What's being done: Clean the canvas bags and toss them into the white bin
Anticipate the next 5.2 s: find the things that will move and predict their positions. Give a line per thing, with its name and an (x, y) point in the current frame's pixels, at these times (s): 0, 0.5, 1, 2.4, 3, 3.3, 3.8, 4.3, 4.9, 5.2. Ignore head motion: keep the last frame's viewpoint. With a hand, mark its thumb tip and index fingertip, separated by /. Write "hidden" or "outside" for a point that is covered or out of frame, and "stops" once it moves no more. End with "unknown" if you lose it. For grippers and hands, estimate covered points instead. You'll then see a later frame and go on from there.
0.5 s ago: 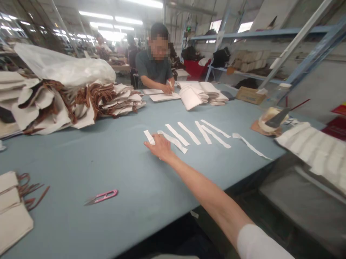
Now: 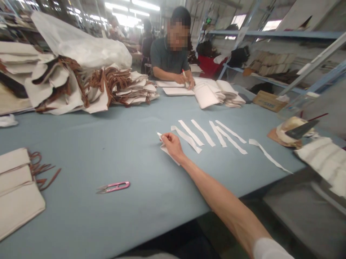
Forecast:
right hand: (158, 136)/(160, 136) (160, 251)/(162, 256) unknown

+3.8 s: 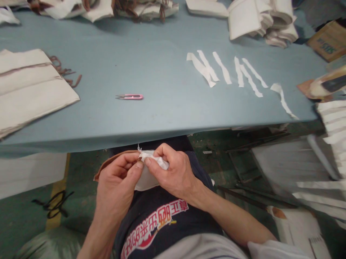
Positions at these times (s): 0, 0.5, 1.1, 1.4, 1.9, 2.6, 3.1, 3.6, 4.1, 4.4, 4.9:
white cloth strip: (154, 159) (154, 156) (159, 157) (158, 156) (159, 157) (162, 158) (163, 161) (163, 161) (156, 160) (154, 164) (145, 172)
left hand: (147, 161)/(143, 161) (146, 160)/(144, 158) (147, 159)/(150, 157) (148, 158)/(150, 155) (151, 159)/(149, 157) stops
right hand: (143, 159)/(153, 164) (146, 158)/(158, 160) (151, 154)/(156, 157) (149, 153)/(155, 160) (152, 153)/(157, 161) (153, 156)/(159, 163) (153, 158)/(160, 165) (152, 159)/(160, 162) (144, 159)/(152, 160) (146, 164)/(148, 163) (146, 168)/(142, 167)

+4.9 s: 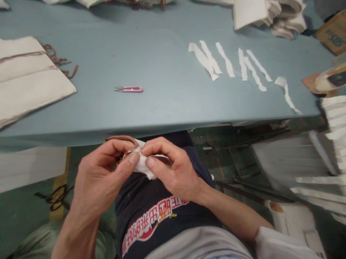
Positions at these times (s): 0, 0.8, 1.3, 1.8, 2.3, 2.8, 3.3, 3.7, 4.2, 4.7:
cream canvas bag with brown lining: (141, 160) (143, 169) (148, 169) (148, 168) (148, 167) (154, 172) (150, 176) (149, 179) (150, 181) (152, 166)
white cloth strip: (145, 164) (147, 188) (151, 191) (152, 191) (153, 190) (159, 199) (154, 202) (154, 207) (164, 205) (162, 186)
left hand: (140, 153)/(135, 155) (141, 165)/(144, 163) (139, 171)/(143, 178) (133, 177)/(151, 173) (142, 167)/(128, 192) (149, 183)/(137, 199) (144, 181)/(131, 197) (142, 179)/(136, 196) (150, 185)/(143, 210) (154, 173)/(148, 183)
right hand: (145, 160)/(142, 159) (129, 180)/(143, 161) (147, 176)/(154, 173) (152, 170)/(155, 173) (156, 169)/(155, 174) (158, 187)/(158, 184) (150, 187)/(156, 178) (141, 192)/(154, 177) (154, 187)/(159, 182) (149, 171)/(162, 169)

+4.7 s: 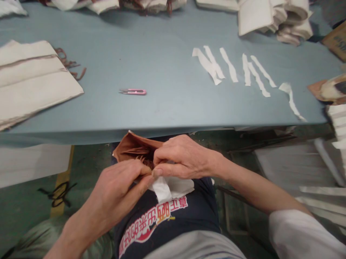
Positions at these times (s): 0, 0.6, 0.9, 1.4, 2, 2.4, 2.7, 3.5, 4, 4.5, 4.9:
cream canvas bag with brown lining: (152, 168) (169, 171) (167, 172) (158, 165) (163, 172) (163, 174) (161, 172) (159, 175) (156, 174) (161, 176) (164, 176)
white cloth strip: (161, 189) (203, 169) (200, 171) (192, 188) (191, 195) (191, 198) (188, 197) (183, 200) (181, 203) (183, 204) (192, 211)
left hand: (153, 175)/(148, 184) (118, 159)/(137, 173) (154, 166)/(153, 173) (153, 155)/(148, 171) (155, 158)/(148, 170) (157, 158)/(145, 170) (149, 157)/(146, 169) (132, 163)/(149, 163) (142, 165)/(138, 175) (141, 165)/(142, 176) (150, 158)/(139, 169)
right hand: (148, 172)/(162, 171) (185, 135)/(210, 149) (180, 129)/(189, 139) (151, 166)/(162, 159) (155, 163)/(165, 167) (158, 158)/(171, 164) (157, 156)/(165, 161) (152, 158)/(153, 162) (151, 157)/(150, 164) (158, 160)/(152, 168) (149, 160)/(169, 163)

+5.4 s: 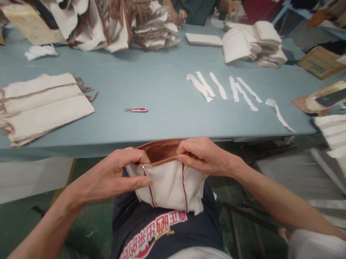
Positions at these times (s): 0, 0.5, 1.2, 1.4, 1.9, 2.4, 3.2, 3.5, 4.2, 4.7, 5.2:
cream canvas bag with brown lining: (167, 178) (167, 176) (167, 172) (164, 174) (161, 175) (156, 169) (151, 176) (152, 173) (153, 177) (155, 173) (157, 178)
left hand: (151, 177)/(145, 177) (161, 169)/(157, 179) (158, 163)/(159, 173) (156, 165)/(160, 174) (144, 167)/(147, 173) (139, 162)/(138, 173) (125, 171)/(147, 170) (134, 167)/(137, 171) (144, 167)/(139, 173) (149, 169)/(137, 170) (154, 160)/(143, 171)
right hand: (176, 157)/(182, 163) (171, 151)/(178, 153) (157, 172)/(165, 161) (158, 166)/(164, 164) (152, 166)/(158, 166) (150, 166)/(152, 167) (153, 168)/(152, 171) (155, 172)/(151, 176) (143, 172)/(162, 171) (173, 148)/(178, 154) (169, 145)/(172, 150)

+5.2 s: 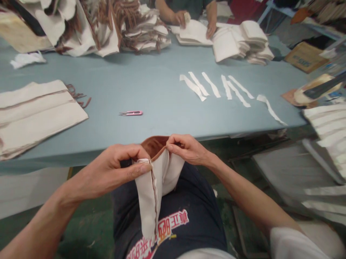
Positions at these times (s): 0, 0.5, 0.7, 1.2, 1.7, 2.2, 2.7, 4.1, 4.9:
cream canvas bag with brown lining: (156, 181) (153, 184) (150, 187) (145, 190) (141, 192) (142, 193) (144, 194) (158, 192) (159, 199)
left hand: (151, 164)/(141, 175) (147, 165)/(139, 178) (144, 169)/(141, 182) (138, 171)/(136, 181) (131, 172)/(133, 181) (132, 173)/(130, 184) (132, 175)/(132, 183) (132, 164)/(153, 164) (142, 177)/(138, 182)
right hand: (166, 148)/(169, 153) (165, 153)/(164, 156) (143, 173)/(156, 167) (141, 171)/(148, 172) (139, 168)/(137, 169) (135, 164)/(143, 171) (143, 166)/(142, 170) (153, 159)/(158, 163) (160, 171)/(156, 179)

